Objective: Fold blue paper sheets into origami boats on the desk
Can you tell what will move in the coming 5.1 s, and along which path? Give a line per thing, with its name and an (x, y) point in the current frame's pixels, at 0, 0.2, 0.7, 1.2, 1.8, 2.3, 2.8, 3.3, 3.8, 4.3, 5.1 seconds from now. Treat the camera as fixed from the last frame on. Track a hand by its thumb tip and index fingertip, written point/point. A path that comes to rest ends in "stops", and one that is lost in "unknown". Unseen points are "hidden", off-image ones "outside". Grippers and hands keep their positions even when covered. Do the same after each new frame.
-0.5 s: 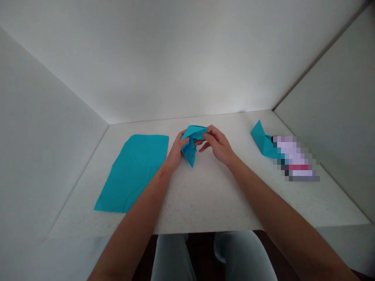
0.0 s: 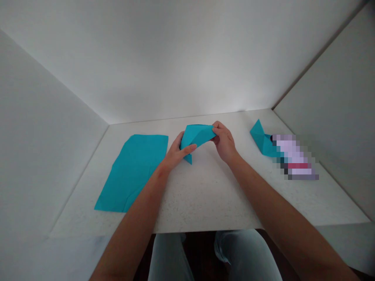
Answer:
blue origami paper sheet: (196, 137) (196, 135) (196, 137) (195, 132) (193, 136) (196, 138) (201, 137) (205, 133) (191, 138) (185, 137) (181, 131)
left hand: (195, 144)/(191, 133) (195, 142)/(194, 135) (193, 138)/(193, 133) (191, 136)/(188, 131) (190, 141)/(198, 134) (185, 134)/(195, 138) (187, 133)/(193, 136) (185, 131)/(189, 134) (173, 128)/(170, 132) (175, 128)/(167, 129) (166, 126)/(164, 126)
right hand: (211, 125)/(212, 133) (206, 134)/(203, 132) (199, 136)/(195, 139) (198, 137)/(199, 132) (204, 130)/(207, 134) (207, 125)/(203, 132) (218, 119)/(213, 126) (228, 120)/(220, 124) (203, 134)/(209, 137) (192, 160)/(189, 130) (195, 140)/(198, 140)

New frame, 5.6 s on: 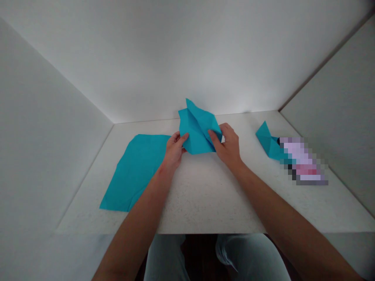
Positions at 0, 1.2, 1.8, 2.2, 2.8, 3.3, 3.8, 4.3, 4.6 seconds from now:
blue origami paper sheet: (199, 131) (225, 141) (224, 172) (217, 171) (213, 170) (216, 168) (217, 168) (222, 178) (226, 189)
left hand: (189, 132)/(186, 131) (184, 138)/(184, 135) (224, 184)/(220, 153) (223, 192)/(215, 149) (223, 196)/(212, 147) (233, 205)/(218, 158) (225, 206)/(212, 166) (224, 211)/(211, 175) (224, 230)/(226, 203)
right hand: (209, 132)/(212, 136) (241, 117)/(238, 117) (231, 124)/(231, 116) (229, 202)/(231, 175) (214, 150)/(215, 139) (212, 140)/(220, 129) (214, 147)/(214, 133) (249, 197)/(242, 174) (259, 192)/(254, 168)

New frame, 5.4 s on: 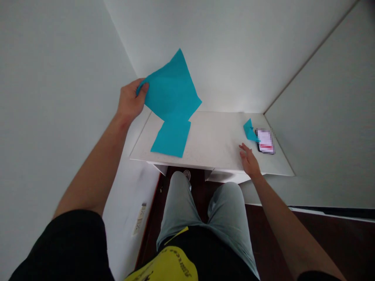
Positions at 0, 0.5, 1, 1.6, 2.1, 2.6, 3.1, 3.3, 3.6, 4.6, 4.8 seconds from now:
blue origami paper sheet: (172, 90) (171, 134) (168, 137) (158, 136) stops
blue origami paper sheet: (250, 132) (250, 132) (250, 132) (250, 131) (210, 129) (210, 131) (212, 131) (211, 130) (212, 126) (211, 120) (211, 120)
left hand: (149, 83)/(150, 86) (160, 150)/(166, 147) (181, 139)/(177, 132) (171, 139)/(165, 132) (200, 116)/(203, 118) (212, 126)/(210, 119) (210, 125)/(213, 121) (210, 124)/(211, 120) (209, 123)/(210, 120) (205, 121)/(207, 115) (205, 123)/(207, 117)
right hand: (241, 152)/(240, 143) (239, 152)/(239, 144) (238, 153)/(237, 146) (249, 136)/(250, 134) (221, 130)/(217, 131) (213, 125)/(209, 124) (212, 121)/(213, 125) (215, 119)/(215, 124) (221, 117)/(220, 123) (220, 115)/(220, 120) (222, 114)/(222, 120)

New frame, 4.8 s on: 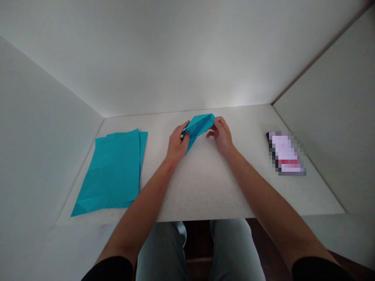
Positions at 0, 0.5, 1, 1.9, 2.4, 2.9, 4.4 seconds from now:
blue origami paper sheet: (197, 127) (195, 127) (200, 124) (204, 131) (196, 141) (196, 143) (196, 139)
left hand: (188, 132)/(189, 121) (189, 134)/(189, 123) (191, 131)/(189, 125) (196, 135)/(193, 128) (186, 130)/(184, 124) (186, 130)/(190, 127) (180, 124)/(183, 124)
right hand: (214, 118)/(214, 125) (208, 128)/(211, 127) (197, 131)/(200, 136) (209, 121)/(210, 130) (201, 129)/(199, 126) (199, 131)/(196, 129) (208, 122)/(206, 122)

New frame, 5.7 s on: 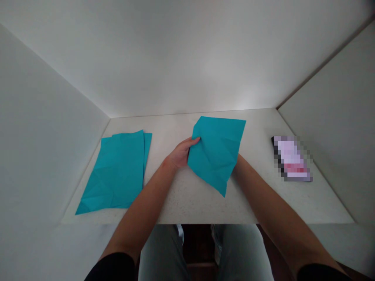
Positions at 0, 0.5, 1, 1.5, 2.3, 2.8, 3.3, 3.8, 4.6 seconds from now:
blue origami paper sheet: (216, 150) (198, 141) (207, 142) (217, 182) (210, 162) (205, 176) (206, 183) (205, 182) (204, 170)
left hand: (201, 138)/(209, 141) (178, 127)/(189, 130) unknown

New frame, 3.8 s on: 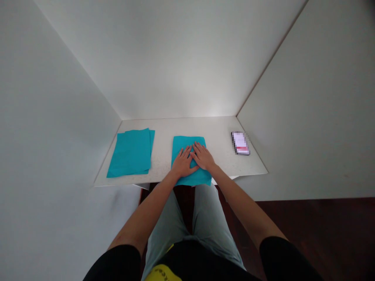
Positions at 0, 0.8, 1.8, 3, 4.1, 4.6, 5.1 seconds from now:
blue origami paper sheet: (191, 160) (191, 154) stops
left hand: (198, 166)/(194, 151) (189, 147)/(179, 135) (197, 153)/(194, 144) (193, 161)/(184, 144) (189, 155)/(184, 144) (185, 138)/(177, 131) (191, 166)/(186, 152)
right hand: (190, 153)/(191, 145) (192, 143)/(194, 134) (196, 166)/(199, 154) (189, 141)/(196, 134) (191, 156)/(191, 147) stops

